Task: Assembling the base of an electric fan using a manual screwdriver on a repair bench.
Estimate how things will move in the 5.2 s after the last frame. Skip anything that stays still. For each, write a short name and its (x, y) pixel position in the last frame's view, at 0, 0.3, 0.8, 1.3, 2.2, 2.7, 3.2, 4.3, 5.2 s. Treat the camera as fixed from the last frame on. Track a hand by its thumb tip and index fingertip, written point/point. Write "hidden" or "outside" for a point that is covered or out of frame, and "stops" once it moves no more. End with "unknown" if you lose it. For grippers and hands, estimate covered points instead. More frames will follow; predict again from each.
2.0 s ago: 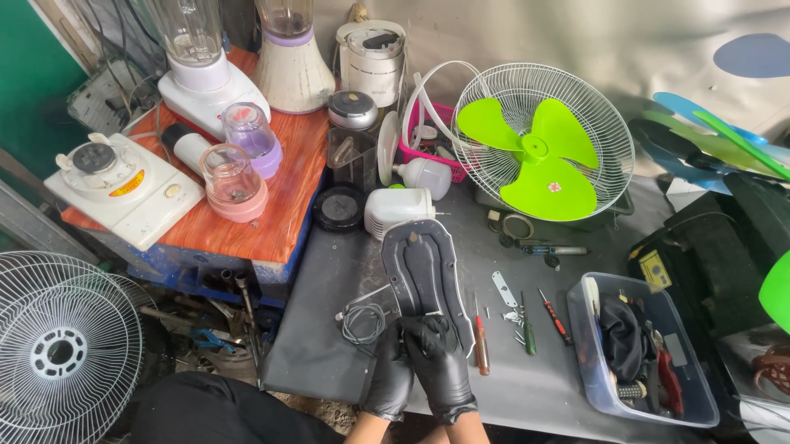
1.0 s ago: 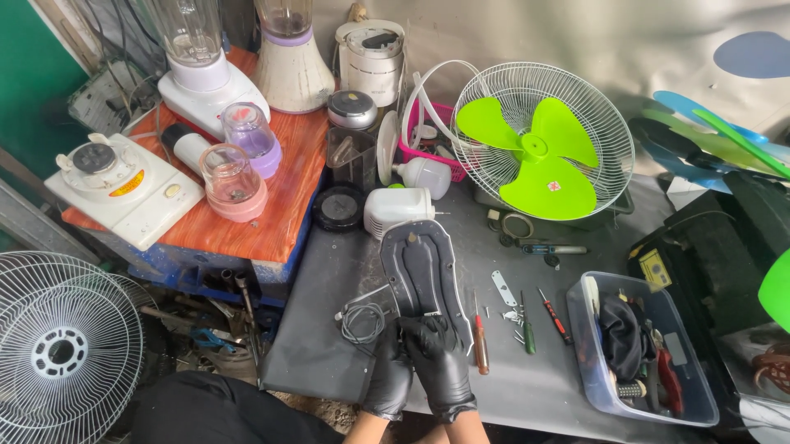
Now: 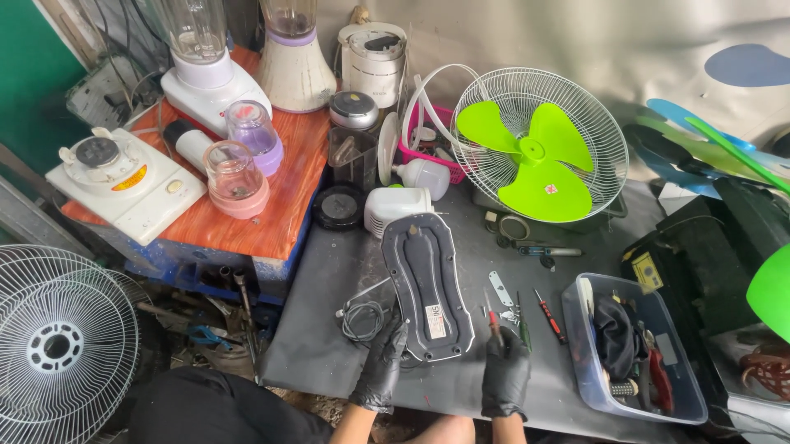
red and brown handled screwdriver: (495, 326) (526, 324) (453, 360) (450, 361) (443, 356) (445, 350) (435, 348) (426, 340) (413, 349)
right hand: (494, 331)/(492, 328) (525, 334)/(537, 325) (467, 368)/(461, 355) (468, 379)/(457, 356) (451, 370)/(439, 348) (454, 361)/(447, 345) (446, 369)/(431, 346) (441, 358)/(427, 354) (427, 359)/(422, 339)

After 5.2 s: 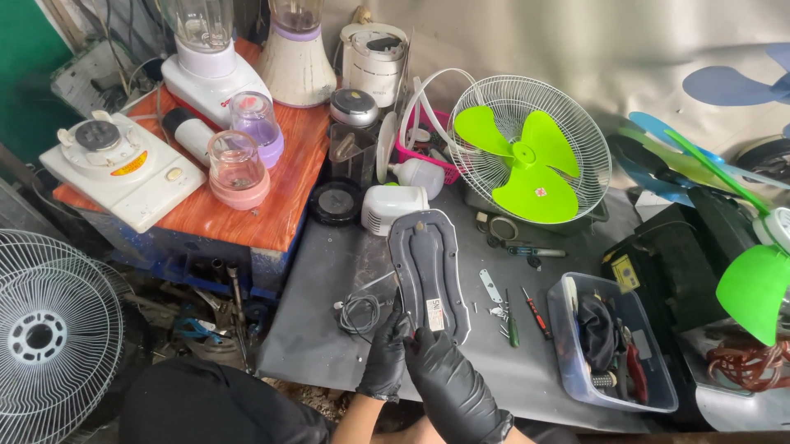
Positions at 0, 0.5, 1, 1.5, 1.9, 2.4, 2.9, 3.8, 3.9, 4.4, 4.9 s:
red and brown handled screwdriver: (410, 340) (421, 333) (430, 332) (431, 332) (427, 335) (425, 338) (428, 338) (418, 340) (417, 340) (420, 338) (424, 340)
left hand: (407, 323)/(404, 296) (408, 322)/(408, 304) (420, 329)/(418, 323) (422, 333)/(402, 297) (416, 333)/(414, 307) (405, 326)/(414, 327) (409, 319)/(418, 305) (409, 326)/(414, 315) stops
right hand: (424, 350)/(419, 330) (441, 347)/(427, 334) (445, 351)/(435, 341) (448, 357)/(430, 335) (428, 346)/(433, 355) (437, 356)/(429, 355) (440, 359)/(434, 349) (427, 364)/(423, 337) (424, 355)/(423, 344) (423, 358)/(426, 350) (429, 357)/(434, 356)

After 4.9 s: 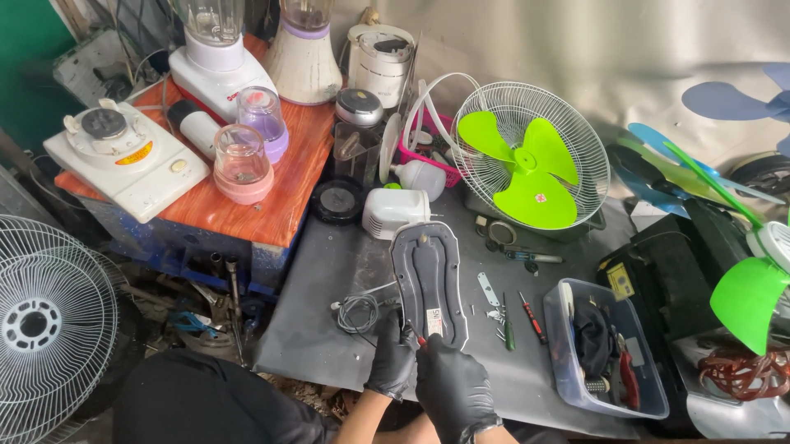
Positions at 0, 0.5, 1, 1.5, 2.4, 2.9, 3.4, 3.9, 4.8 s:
right hand: (427, 358)/(432, 357) (439, 360)/(435, 352) (436, 357)/(440, 359) (427, 365)/(427, 359) (437, 357)/(439, 360) (425, 370)/(423, 357) (431, 363)/(433, 361) (434, 379)/(424, 363) (433, 358)/(437, 368)

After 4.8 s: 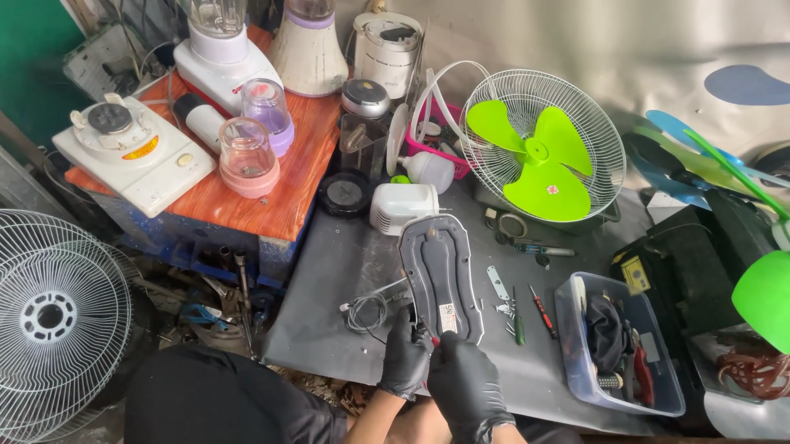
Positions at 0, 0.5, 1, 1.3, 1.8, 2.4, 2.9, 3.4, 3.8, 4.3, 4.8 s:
right hand: (442, 352)/(445, 363) (449, 372)/(429, 329) (436, 359)/(435, 350) (433, 356)/(439, 353) (436, 360)/(439, 342) (442, 348)/(449, 352) (438, 364)/(440, 368) (435, 358)/(437, 363) (452, 348)/(450, 357) (445, 348)/(450, 352) (446, 369)/(438, 357)

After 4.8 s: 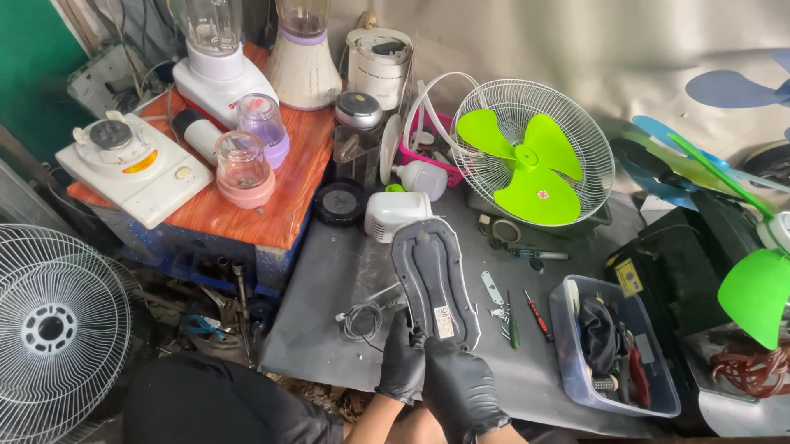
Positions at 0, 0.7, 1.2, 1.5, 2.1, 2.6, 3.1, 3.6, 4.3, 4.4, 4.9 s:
red and brown handled screwdriver: (425, 343) (424, 351) (433, 354) (428, 349) (424, 353) (444, 363) (521, 338) (481, 308) (471, 315) stops
left hand: (423, 338)/(424, 317) (431, 344)/(425, 319) (418, 333)/(416, 309) (436, 346)/(422, 316) (419, 350)/(417, 318) (410, 346)/(419, 311) (423, 331)/(424, 310) (432, 328)/(429, 306) (414, 326)/(409, 306) (414, 325)/(410, 305) (433, 325)/(421, 302)
right hand: (441, 372)/(433, 360) (444, 373)/(439, 360) (428, 356)/(437, 364) (417, 359)/(424, 369) (423, 355)/(428, 368) (444, 370)/(450, 379) (521, 353)/(520, 333) (486, 320)/(482, 305) (501, 325)/(496, 302) (498, 325)/(493, 305) (500, 322)/(492, 312)

